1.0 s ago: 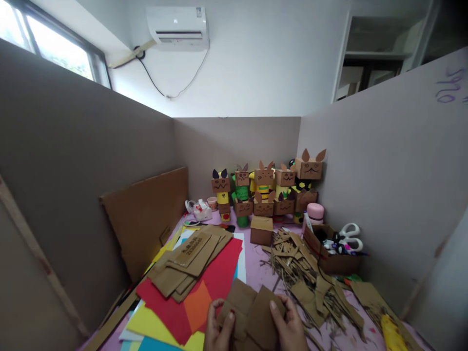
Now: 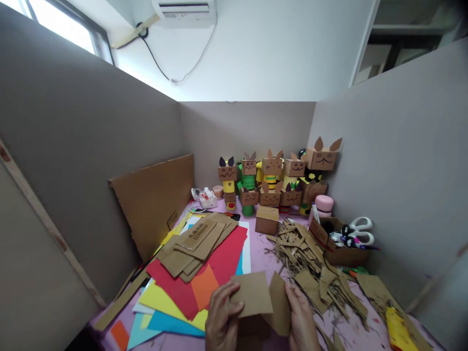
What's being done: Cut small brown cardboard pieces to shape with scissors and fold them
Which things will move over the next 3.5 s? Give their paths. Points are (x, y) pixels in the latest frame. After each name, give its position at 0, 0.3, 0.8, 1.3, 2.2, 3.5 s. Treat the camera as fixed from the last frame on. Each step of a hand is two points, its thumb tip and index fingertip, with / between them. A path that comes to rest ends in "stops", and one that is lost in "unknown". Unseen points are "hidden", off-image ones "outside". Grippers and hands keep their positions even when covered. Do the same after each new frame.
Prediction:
bunch of small brown cardboard pieces: (260, 304) (257, 309) (257, 318) (271, 312) (285, 296) (263, 310)
small cardboard rectangle: hidden hidden hidden hidden (218, 284) (199, 291)
left hand: (235, 305)/(243, 308) (231, 303)/(237, 310) (232, 293)/(236, 279) (232, 290)/(232, 274) (213, 275)/(213, 269) (244, 304)/(240, 282)
right hand: (285, 284)/(283, 284) (287, 282)/(284, 282) (272, 288)/(275, 300) (280, 282)/(279, 290) (292, 277)/(292, 279) (275, 291)/(277, 300)

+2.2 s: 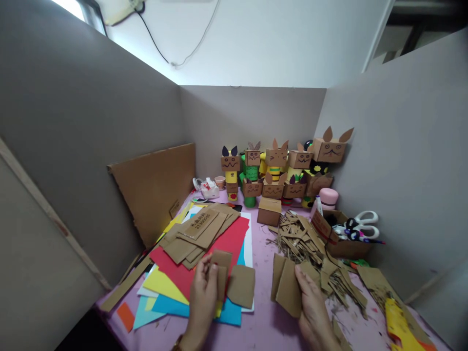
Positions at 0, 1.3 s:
bunch of small brown cardboard pieces: (287, 285) (264, 297)
small cardboard rectangle: (220, 272) (201, 277)
left hand: (215, 263)/(214, 257) (245, 291)/(242, 270)
right hand: (294, 267)/(294, 268) (276, 280)/(278, 288)

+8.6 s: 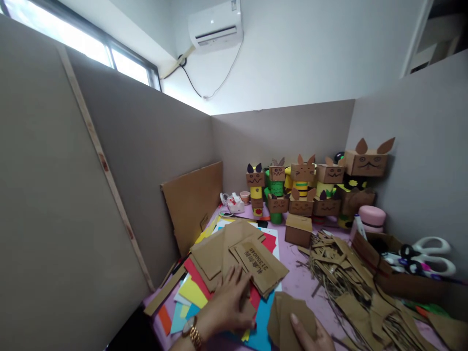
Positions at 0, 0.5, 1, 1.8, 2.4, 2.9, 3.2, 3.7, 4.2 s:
bunch of small brown cardboard pieces: hidden (290, 323) (290, 320) (289, 322) (292, 320) (295, 324) (294, 310) (292, 317) (291, 311)
cardboard sheet with black print: (258, 263) (258, 263) (258, 262) (255, 269) (252, 266) (247, 269) (259, 267) (265, 261) (229, 253)
left hand: (247, 320)/(247, 270) (226, 283)/(231, 262) (267, 292)/(262, 267) (273, 305)/(269, 282) (268, 293)/(259, 269) (223, 274)/(223, 258) (252, 295)/(257, 282) (261, 288)/(249, 260) (231, 260)/(222, 245)

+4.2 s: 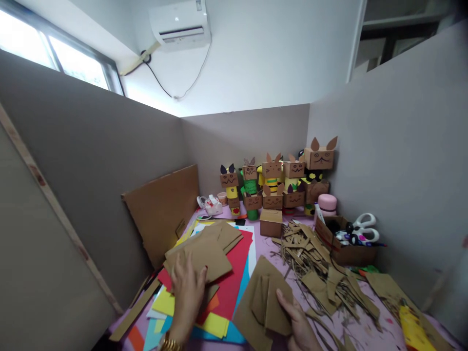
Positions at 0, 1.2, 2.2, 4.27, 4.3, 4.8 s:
bunch of small brown cardboard pieces: (265, 302) (288, 294) (273, 293) (272, 302) (269, 301) (271, 306)
right hand: (277, 290)/(275, 281) (332, 299)/(322, 287) (282, 291)/(279, 278) (302, 273)/(289, 283) (301, 273)/(290, 284) (288, 278)/(283, 289)

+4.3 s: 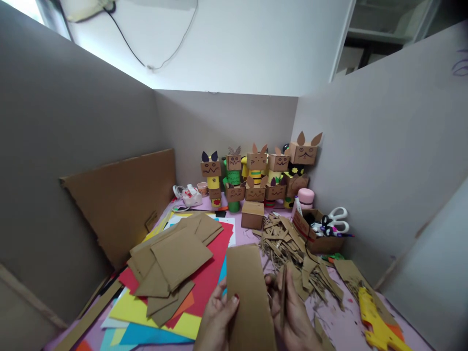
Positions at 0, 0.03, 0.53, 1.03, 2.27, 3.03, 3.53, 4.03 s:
bunch of small brown cardboard pieces: (252, 300) (249, 300) (251, 305) (237, 291) (238, 301) (204, 276) (233, 286) (239, 294)
left hand: (243, 294)/(235, 274) (242, 294)/(236, 277) (243, 296)/(240, 284) (227, 289)/(211, 271) (230, 288)/(222, 275) (198, 276)/(191, 286) (225, 293)/(217, 279) (227, 302)/(220, 288)
right hand: (283, 268)/(270, 279) (283, 268)/(271, 280) (270, 274)/(263, 285) (268, 283)/(268, 281) (259, 304)/(246, 284) (265, 276)/(266, 285) (264, 282)/(261, 287) (262, 289)/(262, 288)

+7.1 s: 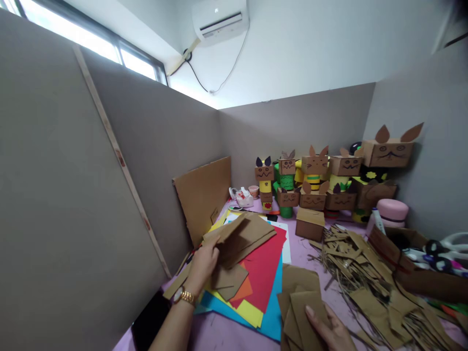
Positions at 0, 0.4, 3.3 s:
left hand: (214, 249)/(220, 237) (241, 284)/(241, 269) unknown

